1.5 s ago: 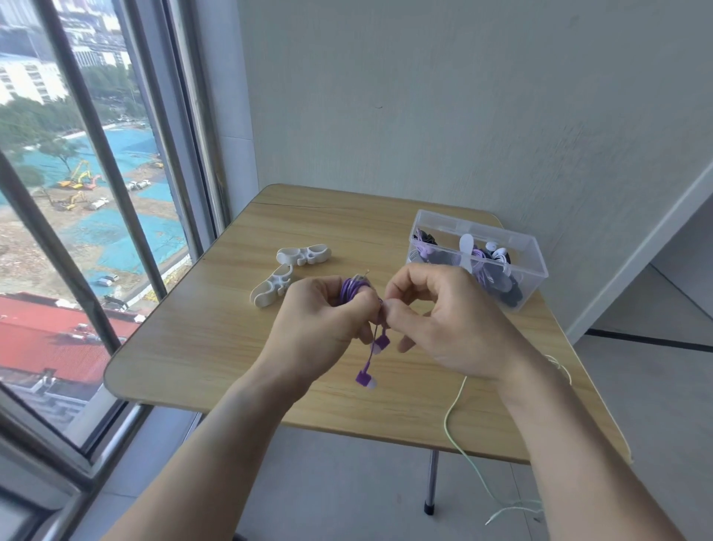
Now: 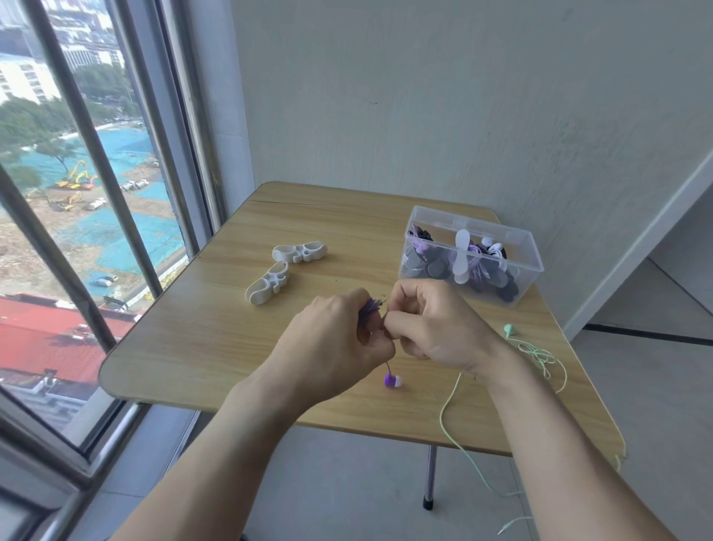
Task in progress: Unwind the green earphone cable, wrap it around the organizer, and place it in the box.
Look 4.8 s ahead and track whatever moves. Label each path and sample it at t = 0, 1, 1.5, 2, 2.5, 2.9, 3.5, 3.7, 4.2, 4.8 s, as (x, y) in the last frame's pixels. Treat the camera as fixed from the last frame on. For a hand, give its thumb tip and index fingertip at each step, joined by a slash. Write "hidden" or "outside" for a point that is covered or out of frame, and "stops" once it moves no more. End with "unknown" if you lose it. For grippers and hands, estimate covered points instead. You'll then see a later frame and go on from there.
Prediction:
purple earphones: (369, 309) (354, 313) (347, 291) (349, 300) (340, 286) (346, 291) (335, 286) (328, 282) (330, 277) (316, 275)
left hand: (380, 330)/(367, 332) (373, 335)/(362, 338) (368, 315)/(365, 312) (369, 317)/(366, 323) (359, 304)/(362, 307) (373, 306)/(367, 312) (356, 283)/(363, 301) (350, 282)/(346, 303) (318, 251)/(314, 293) (293, 254)/(289, 273)
right hand: (387, 327)/(393, 321) (385, 329)/(386, 318) (387, 315)/(402, 302) (386, 312)/(399, 303) (367, 322)/(375, 293) (369, 319)/(366, 289) (365, 297)/(376, 298) (376, 282)/(385, 289) (390, 305)/(379, 279) (380, 286)/(386, 316)

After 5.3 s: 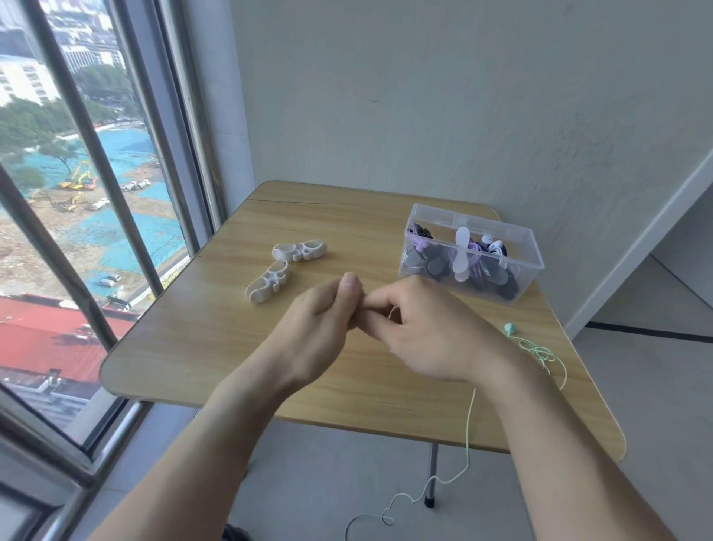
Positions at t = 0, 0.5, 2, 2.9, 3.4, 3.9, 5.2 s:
purple earphones: (325, 285) (335, 298) (345, 315) (389, 291) (395, 287) (410, 317) (484, 350)
white cable organizer strap: (267, 282) (267, 282) (267, 282) (357, 323) (371, 315) (388, 303) (489, 366)
left hand: (355, 270)/(357, 319) (327, 272)/(329, 299) (326, 288)/(328, 291) (349, 312)/(374, 317) (382, 272)/(392, 307) (391, 304)/(385, 313) (498, 349)/(489, 327)
right hand: (353, 310)/(347, 337) (341, 296)/(322, 293) (356, 307)/(351, 314) (402, 278)/(397, 298) (405, 273)/(392, 277) (418, 289)/(420, 315) (476, 315)/(461, 332)

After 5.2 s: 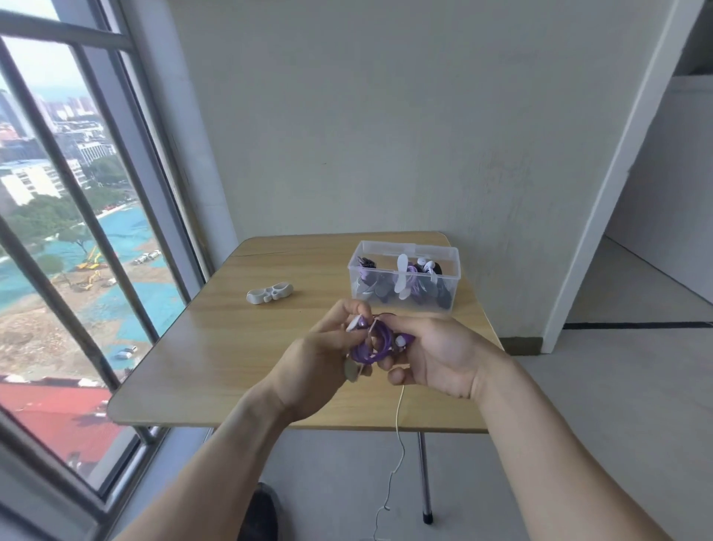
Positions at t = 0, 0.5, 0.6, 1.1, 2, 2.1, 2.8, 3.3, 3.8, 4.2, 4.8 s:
purple earphones: (373, 342) (321, 315) (316, 318) (340, 292) (365, 315) (367, 316) (356, 331) (353, 332) (345, 324) (338, 322) (346, 312)
white cable organizer strap: (354, 348) (302, 315) (297, 315) (332, 282) (361, 309) (362, 311) (354, 328) (345, 334) (341, 322) (337, 309) (349, 291)
left hand: (372, 338)/(369, 325) (318, 308)/(322, 294) (314, 309)/(314, 294) (350, 282)/(340, 283) (351, 314)/(364, 299) (354, 313)/(362, 301) (345, 331)/(349, 340) (339, 318)/(343, 349) (333, 307)/(348, 334) (331, 310)/(350, 319) (349, 293)/(362, 303)
right hand: (373, 319)/(361, 333) (333, 309)/(331, 314) (327, 318)/(325, 321) (349, 302)/(330, 314) (359, 322)/(373, 315) (361, 322)/(372, 318) (353, 335)/(358, 334) (355, 326)/(353, 331) (350, 316)/(347, 310) (351, 302)/(342, 301) (364, 284)/(356, 308)

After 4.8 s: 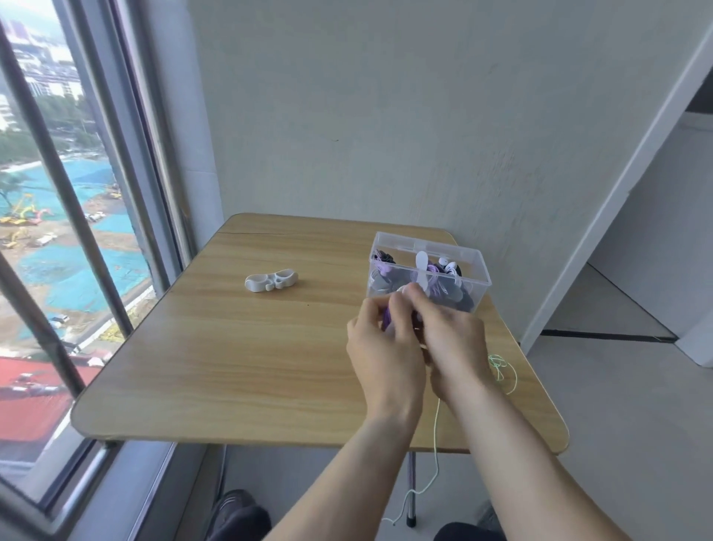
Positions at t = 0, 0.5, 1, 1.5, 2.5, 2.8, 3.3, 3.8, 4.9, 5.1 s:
purple earphones: (397, 318) (424, 223) (402, 261) stops
white cable organizer strap: (402, 293) (424, 232) (404, 270) stops
green earphones: (499, 368) (499, 368) (499, 368) (471, 351) (407, 317) (388, 308) (383, 321) (387, 320) (399, 337) (401, 334)
left hand: (394, 294)/(409, 307) (381, 303)/(390, 301) (411, 330)/(401, 343) (423, 372)/(432, 372) (393, 360)/(384, 369) (385, 319)/(388, 320) (380, 322)/(385, 322) (386, 314)/(386, 321) (411, 338)/(407, 353) (400, 330)/(397, 326)
right hand: (410, 285)/(402, 312) (434, 201)/(440, 228) (431, 222)/(437, 236) (452, 374)/(467, 351) (428, 306)/(427, 308) (404, 305)/(400, 309) (400, 316)/(389, 331) (391, 323)/(385, 314) (411, 327)/(407, 330) (413, 331)/(409, 334)

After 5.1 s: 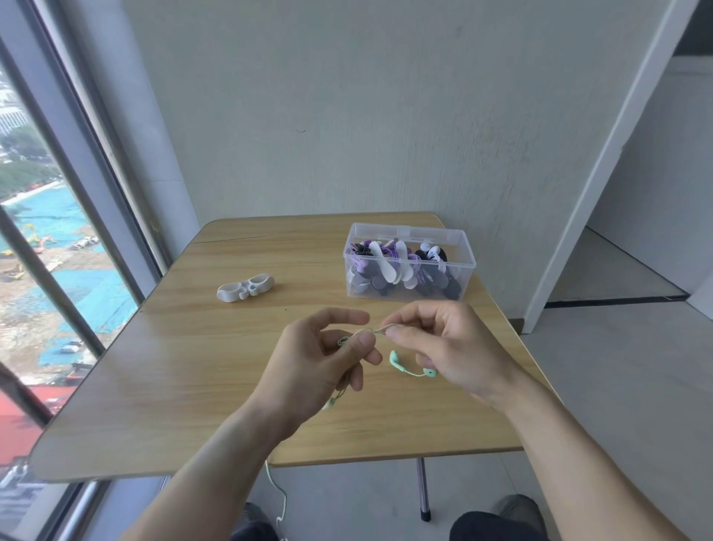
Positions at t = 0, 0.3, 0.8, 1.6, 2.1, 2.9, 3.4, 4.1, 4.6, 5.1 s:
green earphones: (372, 335) (372, 343) (373, 346) (373, 345) (370, 354) (376, 362) (373, 350) (361, 323) (382, 319) (387, 338)
left hand: (371, 331)/(369, 326) (356, 324)/(360, 343) (362, 328)/(366, 342) (366, 334)/(364, 339) (356, 341)/(356, 347) (370, 346)/(367, 350) (357, 327)/(358, 332) (325, 307)/(320, 304) (368, 326)/(365, 328) (376, 336)/(375, 311)
right hand: (387, 329)/(382, 333) (381, 342)/(385, 364) (383, 335)/(383, 321) (370, 333)/(376, 339) (369, 345)/(375, 354) (367, 345)/(376, 357) (376, 341)/(373, 338) (381, 325)/(383, 342) (401, 308)/(405, 329) (389, 321)/(383, 325)

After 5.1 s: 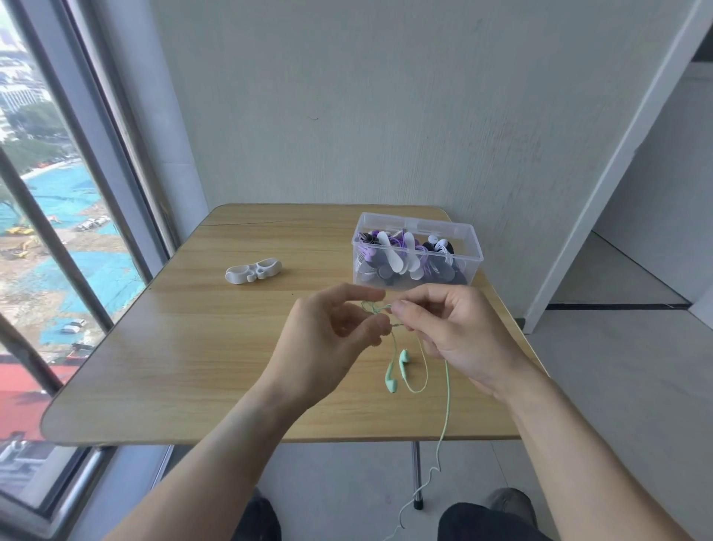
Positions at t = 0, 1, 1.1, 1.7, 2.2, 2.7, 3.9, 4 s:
green earphones: (393, 322) (373, 316) (374, 315) (376, 325) (372, 334) (379, 340) (374, 327) (379, 324)
left hand: (383, 319)/(383, 295) (375, 305)/(368, 306) (373, 301)/(370, 305) (363, 297)/(369, 321) (362, 303)/(343, 328) (375, 320)/(362, 340) (371, 320)/(373, 319) (369, 323)/(380, 319)
right hand: (396, 306)/(390, 310) (366, 320)/(363, 309) (368, 321)/(364, 312) (364, 331)/(375, 342) (380, 333)/(391, 350) (374, 328)/(387, 349) (379, 327)/(398, 318) (383, 319)/(400, 315)

